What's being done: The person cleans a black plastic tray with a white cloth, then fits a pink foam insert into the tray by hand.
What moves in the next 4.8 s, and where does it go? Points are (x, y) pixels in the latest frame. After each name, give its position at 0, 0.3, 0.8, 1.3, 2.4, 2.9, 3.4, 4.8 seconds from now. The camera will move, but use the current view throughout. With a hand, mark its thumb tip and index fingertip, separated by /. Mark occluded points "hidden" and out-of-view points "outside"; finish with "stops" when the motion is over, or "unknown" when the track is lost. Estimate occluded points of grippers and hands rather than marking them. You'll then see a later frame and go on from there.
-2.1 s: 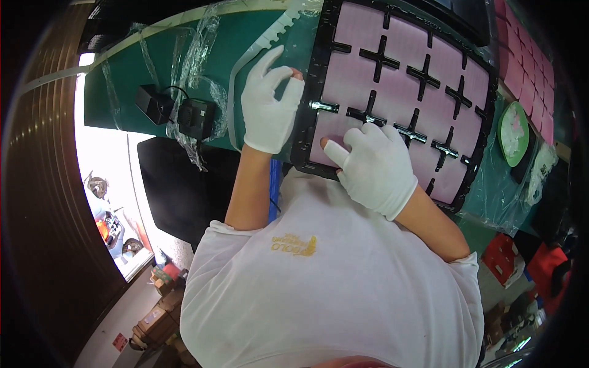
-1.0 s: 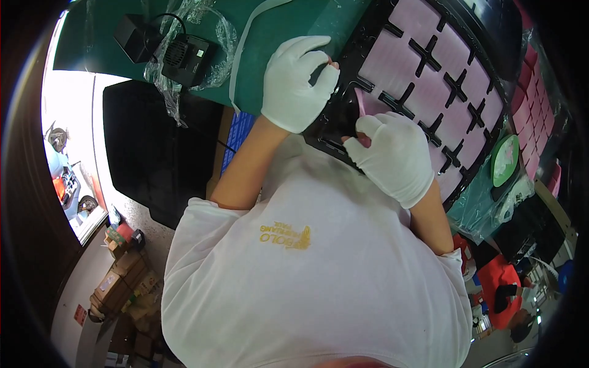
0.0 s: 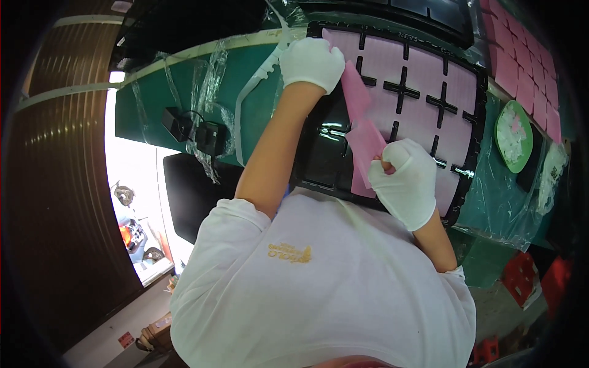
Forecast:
pink foam insert with cross-shaped slots: (405, 112) (400, 113) (400, 116) (399, 114) (391, 117) (390, 117) (393, 115) (386, 111)
left hand: (336, 50)/(327, 56) (346, 52)/(339, 54) (354, 42)/(344, 48) (326, 34)/(324, 34) (330, 67)/(318, 37) (325, 60)/(312, 33) (329, 62)/(318, 36) (367, 89)/(359, 44)
right hand: (381, 161)/(391, 165) (376, 164)/(383, 171) (369, 174)/(373, 175) (327, 184)/(309, 157) (421, 80)/(416, 76) (415, 82)/(423, 84) (542, 144)/(547, 145) (489, 191)/(494, 186)

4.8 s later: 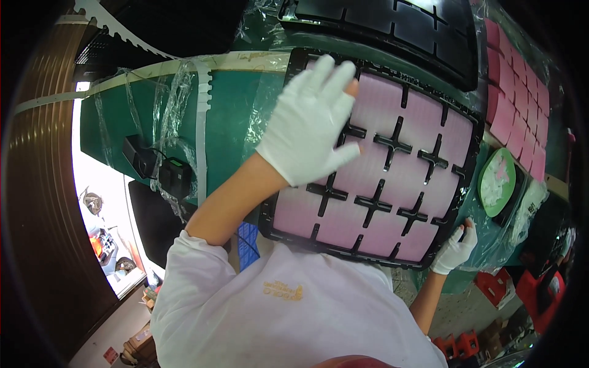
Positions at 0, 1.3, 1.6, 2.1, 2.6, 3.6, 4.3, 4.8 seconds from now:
pink foam insert with cross-shaped slots: (373, 167) (373, 167) (373, 167) (373, 167) (373, 167) (374, 162) (380, 161) (375, 181)
left hand: (353, 139)/(351, 85) (329, 111)/(298, 69) (315, 104)/(307, 69) (312, 103)/(309, 73) (290, 129)/(287, 105) (268, 203)/(263, 181) (294, 208)/(289, 204) (288, 220)/(290, 217)
right hand: (465, 227)/(470, 221) (367, 169)/(409, 109) (354, 164)/(393, 102) (335, 158)/(363, 89) (353, 105)/(344, 92) (332, 77)/(342, 69) (334, 64)/(345, 58) (395, 234)/(415, 219)

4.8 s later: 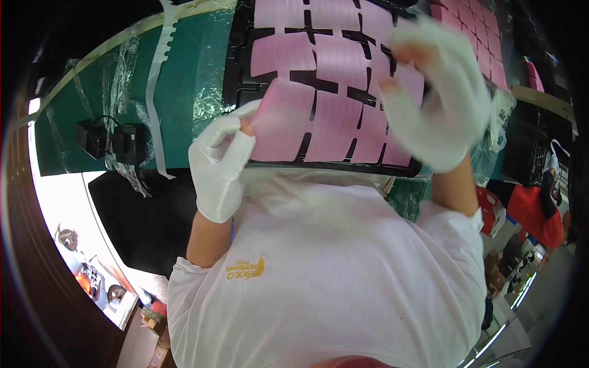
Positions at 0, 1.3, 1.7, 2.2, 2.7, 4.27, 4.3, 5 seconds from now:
pink foam insert with cross-shaped slots: (339, 78) (372, 80) (371, 69) (348, 66) (344, 65) (337, 66) stops
left hand: (254, 134)/(256, 130) (279, 110)/(289, 73) (230, 54)/(245, 21) outside outside outside outside outside
right hand: (380, 80)/(395, 54) (374, 161)/(388, 141) (329, 151)/(325, 130) (295, 145)/(293, 131) (282, 145)/(277, 130) (273, 150)/(270, 143) (273, 151)/(270, 144) (277, 157)/(265, 145)

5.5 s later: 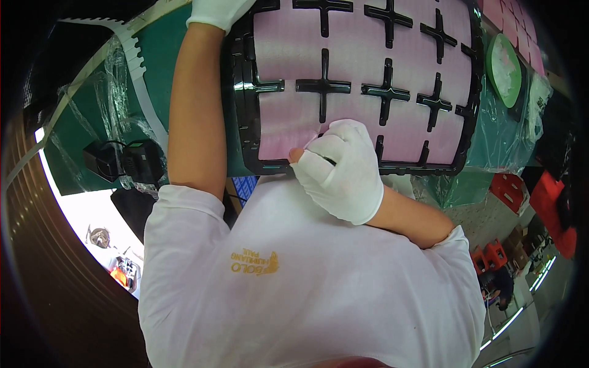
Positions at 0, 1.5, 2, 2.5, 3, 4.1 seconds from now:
pink foam insert with cross-shaped slots: (368, 55) (367, 55) (384, 61) (387, 58) (399, 53) (395, 68)
left hand: outside outside (291, 13)/(283, 14) (324, 75)/(283, 0) (320, 129)/(312, 61) (283, 131)/(273, 117)
right hand: (306, 159)/(298, 156) (334, 122)/(353, 57) (339, 38)/outside (336, 23)/outside outside outside

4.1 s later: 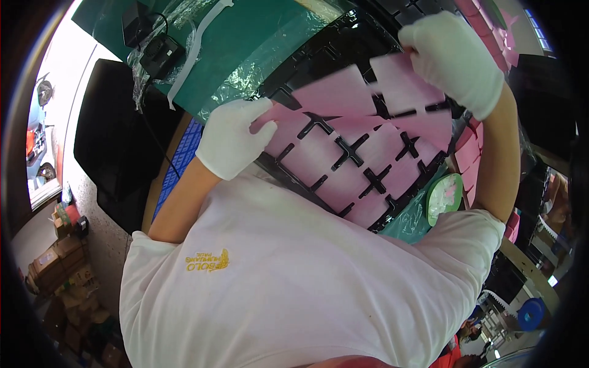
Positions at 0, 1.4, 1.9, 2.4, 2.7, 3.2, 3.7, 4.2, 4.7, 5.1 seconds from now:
pink foam insert with cross-shaped slots: (370, 136) (358, 129) (361, 132) (361, 132) stops
left hand: (273, 122)/(276, 109) (271, 136)/(260, 136) (280, 148)/(269, 149) (268, 134)/(261, 134) (267, 129)/(259, 130) (265, 126)/(255, 129) stops
right hand: (424, 48)/(416, 39) (382, 39)/(384, 33) (397, 57)/(399, 53) (403, 63)/(407, 59) (404, 64)/(408, 61) (391, 58)/(391, 55) (378, 52)/(379, 47) (381, 44)/(375, 26) (377, 43)/(368, 22) (375, 43)/(366, 26)

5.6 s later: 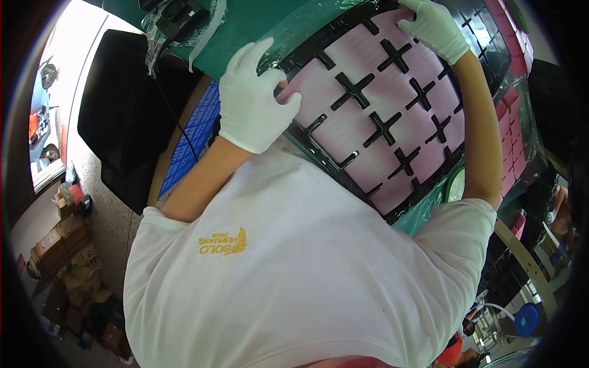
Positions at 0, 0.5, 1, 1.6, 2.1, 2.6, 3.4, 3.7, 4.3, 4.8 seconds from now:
left hand: (290, 91)/(280, 88) (293, 87)/(283, 89) (292, 86)/(282, 90) (293, 85)/(285, 81) (325, 160)/(323, 108) (338, 168)/(337, 110) (294, 148)/(309, 118) (330, 47)/(335, 29) (348, 23)/(344, 11) (377, 22)/(371, 8)
right hand: (410, 21)/(400, 1) (412, 17)/outside (412, 17)/outside (412, 15)/outside (412, 16)/outside (422, 11)/outside outside outside outside (465, 194)/(466, 193)

